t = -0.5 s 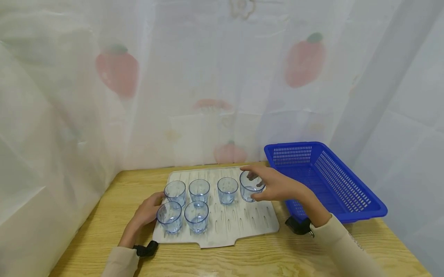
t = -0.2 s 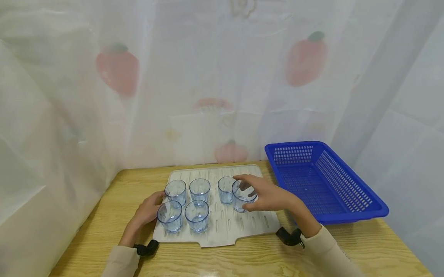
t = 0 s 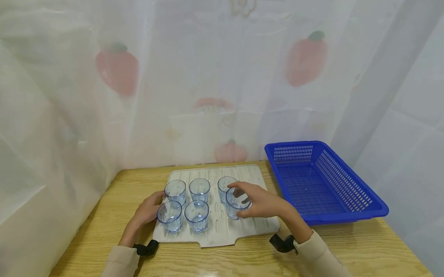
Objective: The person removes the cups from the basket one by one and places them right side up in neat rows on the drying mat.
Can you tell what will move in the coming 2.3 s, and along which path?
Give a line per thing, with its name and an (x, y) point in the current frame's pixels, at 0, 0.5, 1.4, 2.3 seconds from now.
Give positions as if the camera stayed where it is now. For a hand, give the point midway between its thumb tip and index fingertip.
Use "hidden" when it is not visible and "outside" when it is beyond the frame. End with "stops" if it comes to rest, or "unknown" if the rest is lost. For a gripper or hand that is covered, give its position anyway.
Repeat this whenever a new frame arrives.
clear blue cup: (237, 203) (231, 212) stops
right hand: (231, 201) (225, 213) (224, 214) (233, 211)

